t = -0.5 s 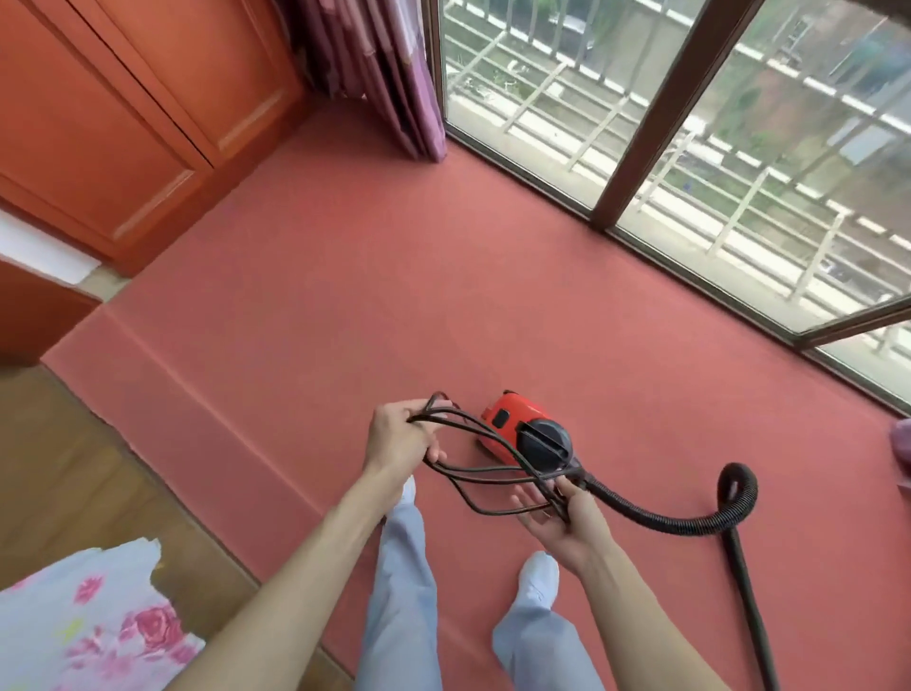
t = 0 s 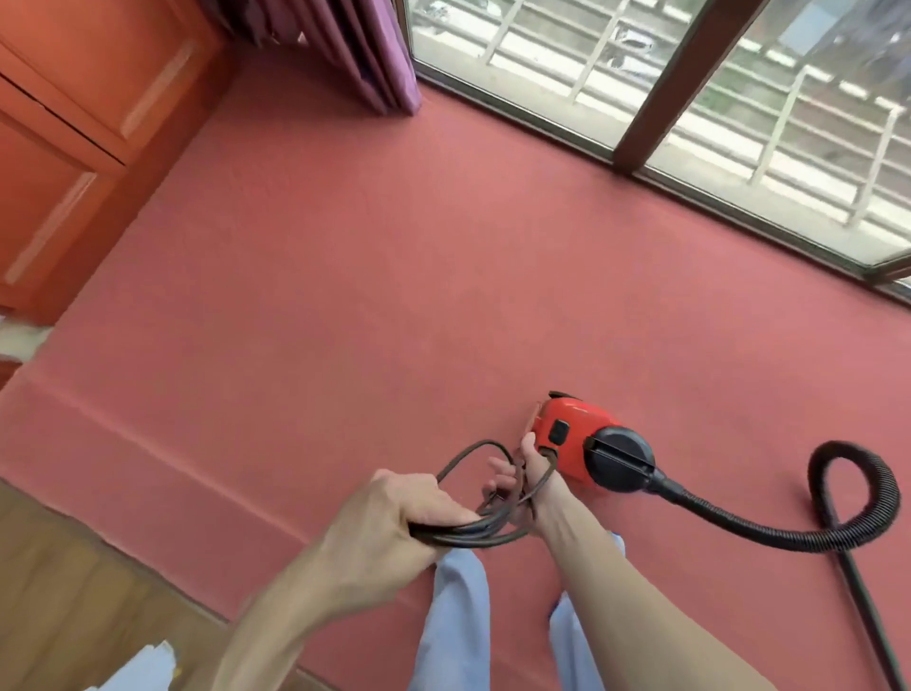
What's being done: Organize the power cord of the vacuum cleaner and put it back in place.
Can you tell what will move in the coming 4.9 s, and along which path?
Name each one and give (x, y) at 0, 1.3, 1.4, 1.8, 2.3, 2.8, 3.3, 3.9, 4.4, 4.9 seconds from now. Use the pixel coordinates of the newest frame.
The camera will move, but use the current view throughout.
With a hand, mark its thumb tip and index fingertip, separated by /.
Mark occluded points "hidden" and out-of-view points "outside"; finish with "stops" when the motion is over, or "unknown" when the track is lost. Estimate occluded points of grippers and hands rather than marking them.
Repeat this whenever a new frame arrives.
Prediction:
black power cord: (481, 513) (560, 409) (560, 411) (568, 429) (577, 431) (580, 450) (576, 432) (590, 451) (607, 444) (638, 437)
red and black vacuum cleaner: (592, 446) (592, 446) (592, 446) (592, 446) (592, 446) (592, 446) (592, 446) (595, 443) (609, 456) (631, 462)
black vacuum hose with wand and nozzle: (851, 463) (851, 463) (851, 463) (851, 463) (851, 463) (851, 463) (851, 463) (851, 463) (851, 463) (743, 518)
left hand: (441, 529)/(484, 537) (598, 391)/(590, 418) (592, 392)/(586, 417) (572, 407)/(587, 417) (565, 398)/(584, 407) (582, 446)/(606, 455) (583, 430)/(590, 439) (627, 444)/(632, 455) (636, 445)/(640, 456) (664, 455)/(657, 462)
right hand: (529, 430)/(496, 459) (602, 427)/(593, 419) (599, 431)/(587, 427) (594, 468)/(579, 456) (638, 449)/(627, 445) (655, 454)/(658, 465) (654, 489)/(642, 512) (649, 476)/(626, 455) (797, 539)/(805, 521) (760, 534)/(771, 511)

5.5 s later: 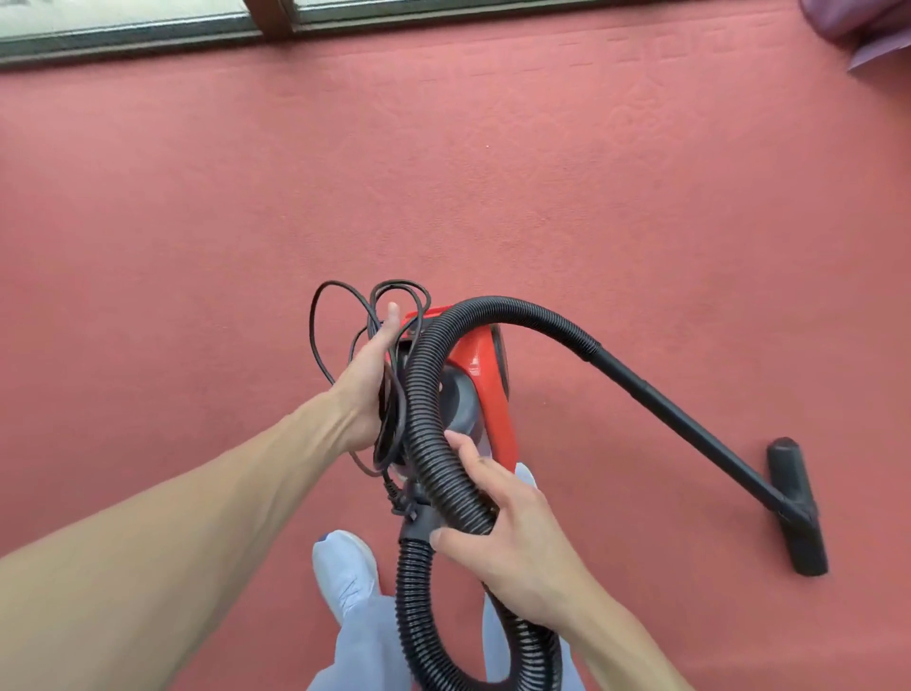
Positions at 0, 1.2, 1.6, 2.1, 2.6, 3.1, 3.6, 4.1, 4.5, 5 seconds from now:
black power cord: (377, 356) (279, 374) (240, 367) (131, 269) (686, 319) hidden hidden hidden outside outside
red and black vacuum cleaner: (453, 392) (331, 406) (280, 415) (241, 315) (696, 370) hidden hidden outside outside outside
black vacuum hose with wand and nozzle: (477, 316) (423, 362) (394, 449) (583, 463) outside hidden hidden hidden hidden outside
left hand: (411, 308)/(439, 370) (330, 396)/(338, 420) (284, 405)/(270, 412) (234, 315)/(212, 307) (891, 232)/outside unknown
right hand: (435, 530)/(434, 426) (548, 402)/(556, 396) (415, 389)/(431, 391) (426, 378)/(446, 384) unknown

